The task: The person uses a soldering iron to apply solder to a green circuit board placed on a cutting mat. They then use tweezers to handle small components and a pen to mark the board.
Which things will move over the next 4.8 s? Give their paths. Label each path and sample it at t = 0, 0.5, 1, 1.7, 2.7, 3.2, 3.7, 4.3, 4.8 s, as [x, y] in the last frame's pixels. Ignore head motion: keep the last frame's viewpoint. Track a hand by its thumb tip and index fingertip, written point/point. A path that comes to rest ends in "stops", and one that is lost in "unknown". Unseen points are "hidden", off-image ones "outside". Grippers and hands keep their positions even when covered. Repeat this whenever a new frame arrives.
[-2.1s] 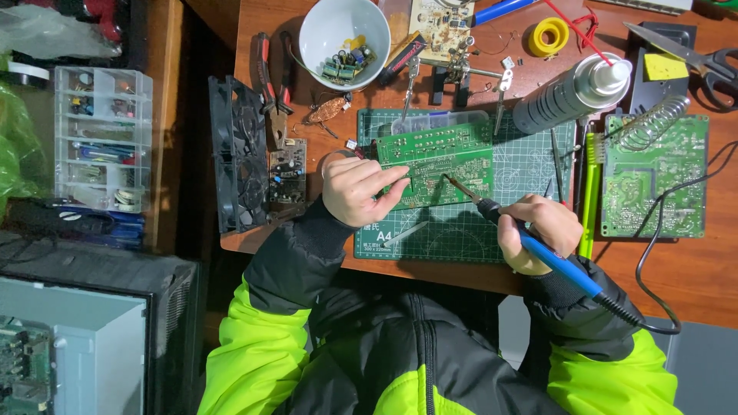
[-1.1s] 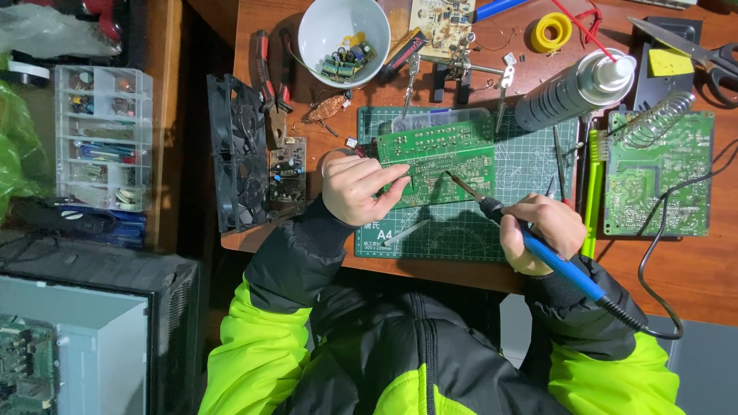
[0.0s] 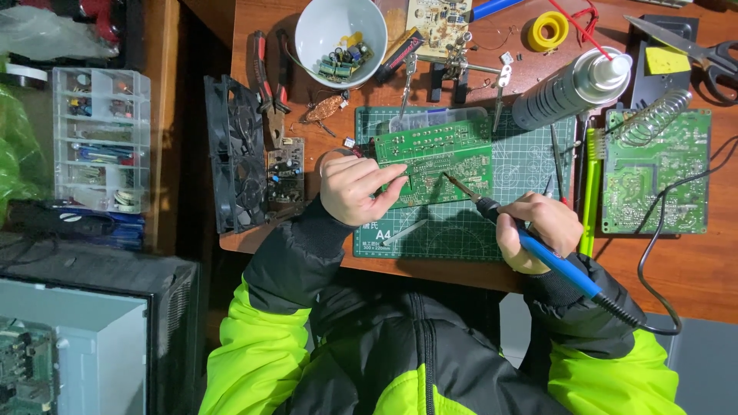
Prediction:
blue soldering iron: [537, 248] [539, 247] [540, 248] [543, 248] [555, 241] [607, 250] [582, 240] [570, 204] [580, 157]
thin black tweezers: [407, 173] [407, 173] [406, 171] [407, 172] [408, 167] [443, 165] [486, 177] [475, 203] [457, 202]
left hand: [402, 176]/[408, 168] [401, 176]/[407, 169] [400, 176]/[406, 169] [401, 176]/[407, 169] [404, 171]/[410, 164] [441, 170]/[446, 163] [479, 184]/[480, 179] [466, 211]/[476, 205] [449, 209]/[457, 201]
right hand: [505, 212]/[502, 219] [507, 212]/[505, 219] [506, 212]/[505, 219] [512, 209]/[510, 216] [524, 198]/[517, 204] [568, 197]/[571, 196] [552, 195]/[556, 188] [576, 163]/[566, 166] [602, 133]/[592, 128]

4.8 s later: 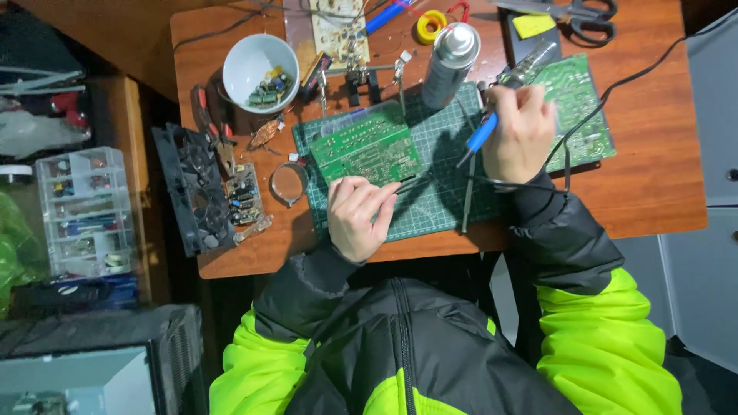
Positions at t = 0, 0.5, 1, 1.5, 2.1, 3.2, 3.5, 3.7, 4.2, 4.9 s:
thin black tweezers: [399, 187] [384, 197] [379, 202] [340, 210] [340, 212] [324, 219] stops
silver pen-like craft knife: [469, 194] [469, 194] [469, 194] [469, 194] [438, 193] [393, 220] [406, 230] [416, 238] [416, 237] [407, 242]
left hand: [392, 194]/[398, 186] [380, 201]/[382, 193] [374, 208]/[379, 200] [337, 215]/[338, 210] [366, 219]/[360, 218] [382, 206]/[375, 206] [386, 206]/[372, 214] [388, 208]/[376, 215] [387, 207]/[376, 217] [390, 208]/[384, 210]
right hand: [507, 98]/[496, 96] [497, 131]/[523, 88] [455, 175]/[471, 154] [454, 176]/[460, 156] [448, 179]/[455, 154] [432, 205]/[410, 197] [411, 218]/[416, 212] [415, 209]/[412, 204] [413, 213]/[415, 220] [408, 219]/[411, 223]

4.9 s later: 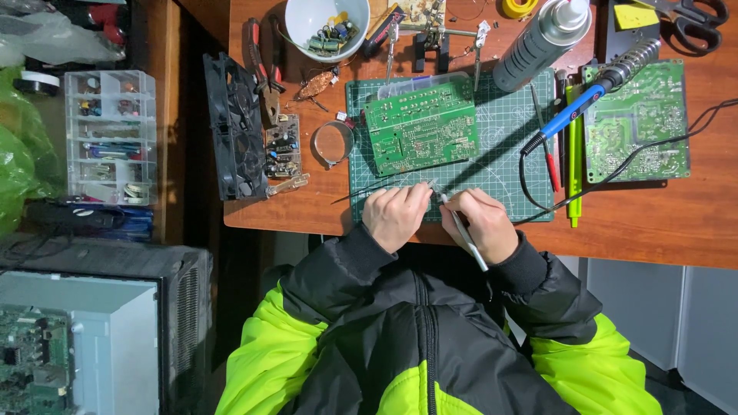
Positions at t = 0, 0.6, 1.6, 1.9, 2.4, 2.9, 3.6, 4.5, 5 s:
right hand: [447, 207]/[449, 212] [441, 210]/[446, 214] [437, 211]/[448, 216] [438, 207]/[447, 215] [440, 200]/[448, 207] [447, 200]/[448, 209] [455, 199]/[459, 210] [459, 198]/[460, 206] [454, 202]/[455, 209]

